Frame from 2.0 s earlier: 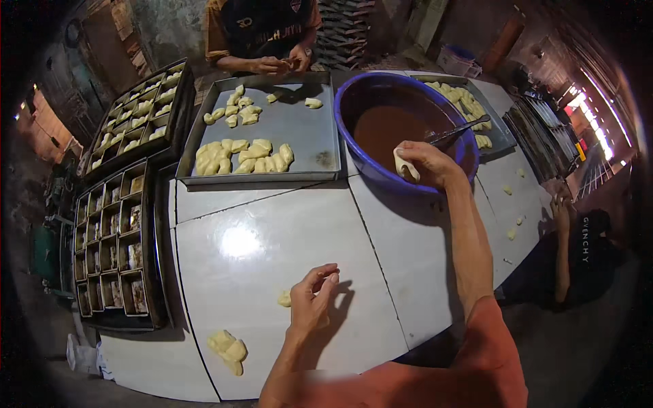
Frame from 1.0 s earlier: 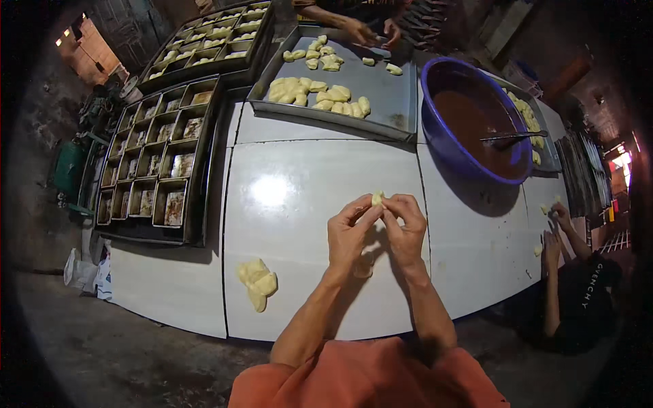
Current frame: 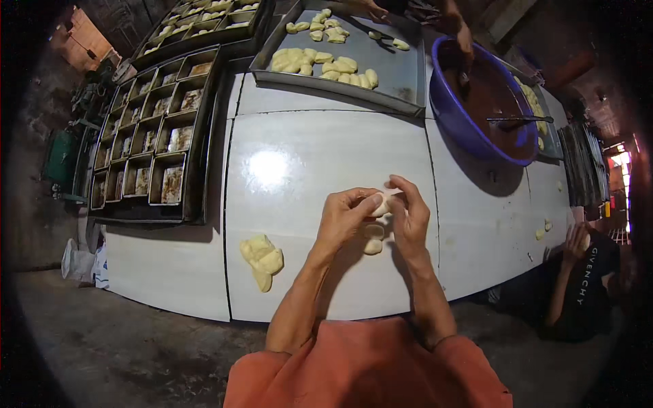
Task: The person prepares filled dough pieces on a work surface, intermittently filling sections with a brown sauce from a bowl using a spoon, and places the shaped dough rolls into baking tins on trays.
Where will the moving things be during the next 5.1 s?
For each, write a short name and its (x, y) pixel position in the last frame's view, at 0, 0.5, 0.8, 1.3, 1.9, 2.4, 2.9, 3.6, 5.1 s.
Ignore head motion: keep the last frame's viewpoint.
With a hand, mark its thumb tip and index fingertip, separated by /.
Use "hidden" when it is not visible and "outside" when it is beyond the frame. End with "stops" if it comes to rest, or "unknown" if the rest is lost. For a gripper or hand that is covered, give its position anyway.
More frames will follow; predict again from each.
pale dough piece: (380, 204) (379, 219) stops
pale dough piece: (270, 261) (270, 261) (268, 260) (335, 242) (397, 220) (493, 143) (470, 129) (439, 166) (394, 208)
left hand: (382, 197)/(382, 197) (272, 239)/(269, 226) (258, 259)/(257, 240) (260, 253)/(253, 234) (376, 217)/(372, 198) (450, 197)/(438, 168) (415, 192)/(414, 186) (421, 164)/(423, 167) (391, 199)/(393, 198)
right hand: (390, 197)/(392, 193) (382, 222)/(383, 212) (278, 270)/(288, 249) (346, 245)/(346, 230) (387, 225)/(393, 216) (498, 137)/(492, 136) (465, 135)/(465, 137) (450, 167)/(446, 152) (405, 206)/(405, 191)

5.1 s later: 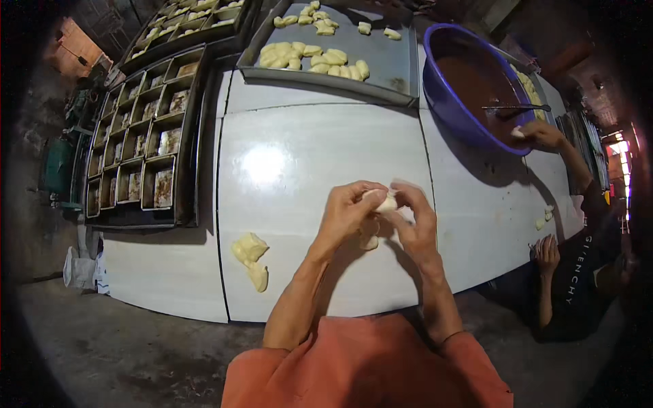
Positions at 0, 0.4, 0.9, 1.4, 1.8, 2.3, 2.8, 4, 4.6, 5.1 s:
pale dough piece: (386, 202) (389, 242) (395, 241) stops
pale dough piece: (258, 276) (257, 277) (256, 277) (306, 261) (336, 243) (417, 213) (478, 110) (410, 178) (389, 200) (394, 190)
left hand: (382, 193)/(385, 192) (291, 228)/(290, 216) (244, 256)/(243, 244) (273, 263)/(259, 247) (330, 249)/(329, 231) (431, 229)/(408, 179) (410, 197)/(406, 184) (389, 172)/(390, 172) (385, 180)/(384, 179) (391, 191)/(391, 185)
right hand: (397, 200)/(397, 184) (400, 242)/(402, 231) (260, 292)/(256, 269) (317, 249)/(314, 246) (343, 246)/(338, 229) (422, 205)/(419, 196) (473, 112)/(470, 110) (407, 193)/(415, 163) (393, 191)/(386, 193) (389, 212)/(393, 187)

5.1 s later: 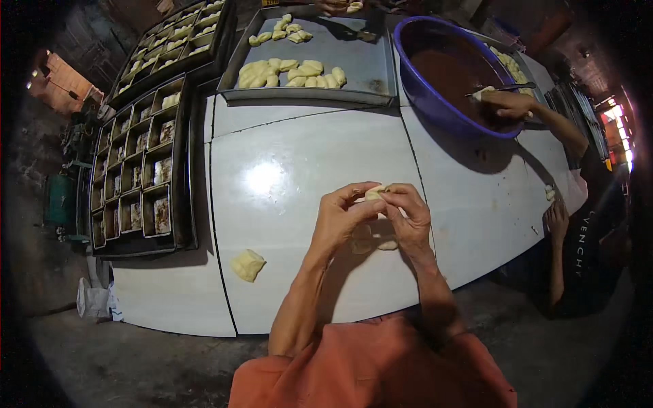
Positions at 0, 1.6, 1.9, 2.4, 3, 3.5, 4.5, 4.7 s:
pale dough piece: (374, 194) (387, 229) stops
pale dough piece: (251, 263) (252, 267) (284, 255) (344, 229) (453, 141) (446, 116) (412, 172) (390, 174)
left hand: (374, 195)/(374, 188) (247, 276)/(240, 261) (254, 273)/(243, 254) (335, 242)/(331, 227) (440, 198)/(415, 158) (391, 196)/(386, 186) (395, 172)/(400, 171) (370, 176)/(372, 172)
right hand: (375, 215)/(376, 190) (250, 271)/(248, 254) (279, 243)/(274, 241) (344, 234)/(344, 221) (468, 130)/(462, 129) (447, 121)/(445, 118) (426, 153)/(417, 152) (394, 192)/(393, 161)

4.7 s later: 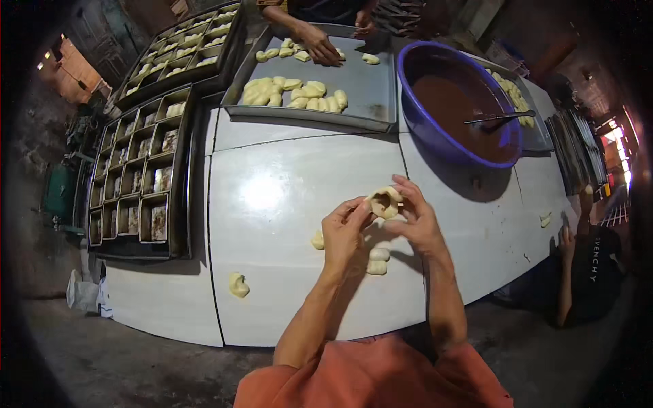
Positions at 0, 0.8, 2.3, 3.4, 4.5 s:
pale dough piece: (385, 202) (371, 211) (382, 242) stops
pale dough piece: (238, 285) (238, 285) (273, 280) (473, 133) (423, 192)
left hand: (365, 203)/(368, 198) (372, 214)/(373, 207) (272, 285)/(266, 269) (379, 231)/(369, 207) (403, 191)/(412, 192)
right hand: (387, 220)/(389, 189) (374, 225)/(377, 212) (283, 294)/(276, 268) (480, 128)/(475, 130) (435, 178)/(427, 173)

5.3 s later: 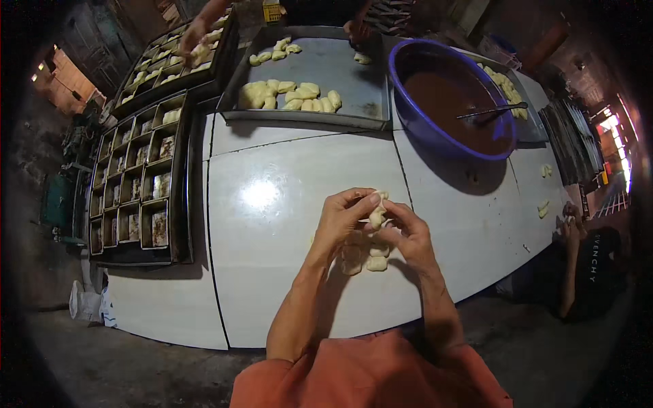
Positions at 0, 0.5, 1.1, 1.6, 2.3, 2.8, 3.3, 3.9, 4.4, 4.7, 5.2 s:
pale dough piece: (377, 211) (388, 220) (404, 263) (403, 255) stops
pale dough piece: hidden hidden hidden hidden (338, 102) (352, 81) (356, 139) (337, 196) (368, 204) (383, 199) (443, 162)
clump of dough pieces: (317, 105) (317, 105) (317, 105) (317, 105) (317, 105) (332, 95) (330, 163) (312, 201) (300, 207) stops
small round dough piece: (320, 238) (320, 238) (319, 238) (318, 239) (310, 248) stops
left hand: (380, 197)/(379, 196) (383, 217)/(389, 213) (337, 237)/(332, 225) (317, 241)/(315, 236) (318, 256)/(303, 242) (301, 224)/(290, 211) (343, 162)/(338, 148) (323, 210)/(320, 191) (366, 217)/(354, 197) (375, 206)/(362, 183) (432, 205)/(403, 165)
right hand: (384, 223)/(380, 209) (393, 209)/(397, 205) (409, 261)/(410, 252) (398, 260)/(401, 250) (337, 114)/(347, 98) (354, 90)/(356, 79) (354, 154)/(348, 138) (334, 202)/(332, 194) (375, 202)/(368, 190) (383, 204)/(388, 194) (456, 149)/(449, 145)

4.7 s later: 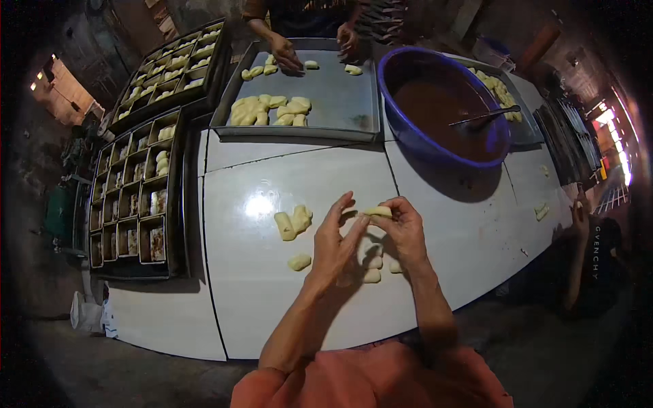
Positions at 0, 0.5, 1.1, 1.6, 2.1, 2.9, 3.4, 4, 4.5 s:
pale dough piece: (373, 212) (432, 173) (428, 138) (434, 148) (390, 205) (377, 220) (385, 229) (407, 249) (393, 256)
left hand: (366, 219)/(352, 197) (422, 217)/(392, 178) (370, 224)/(367, 215) (408, 194)/(409, 189) (378, 205)/(378, 202) (374, 206)/(376, 205) (382, 222)/(387, 218) (396, 239)/(393, 232) (302, 265)/(296, 257)
right hand: (374, 217)/(379, 207) (445, 160)/(438, 155) (428, 146)/(428, 145) (438, 127)/(433, 131) (386, 223)/(394, 193) (383, 221)/(379, 211) (387, 222)/(395, 218) (409, 255)/(409, 243) (391, 243)/(391, 232)

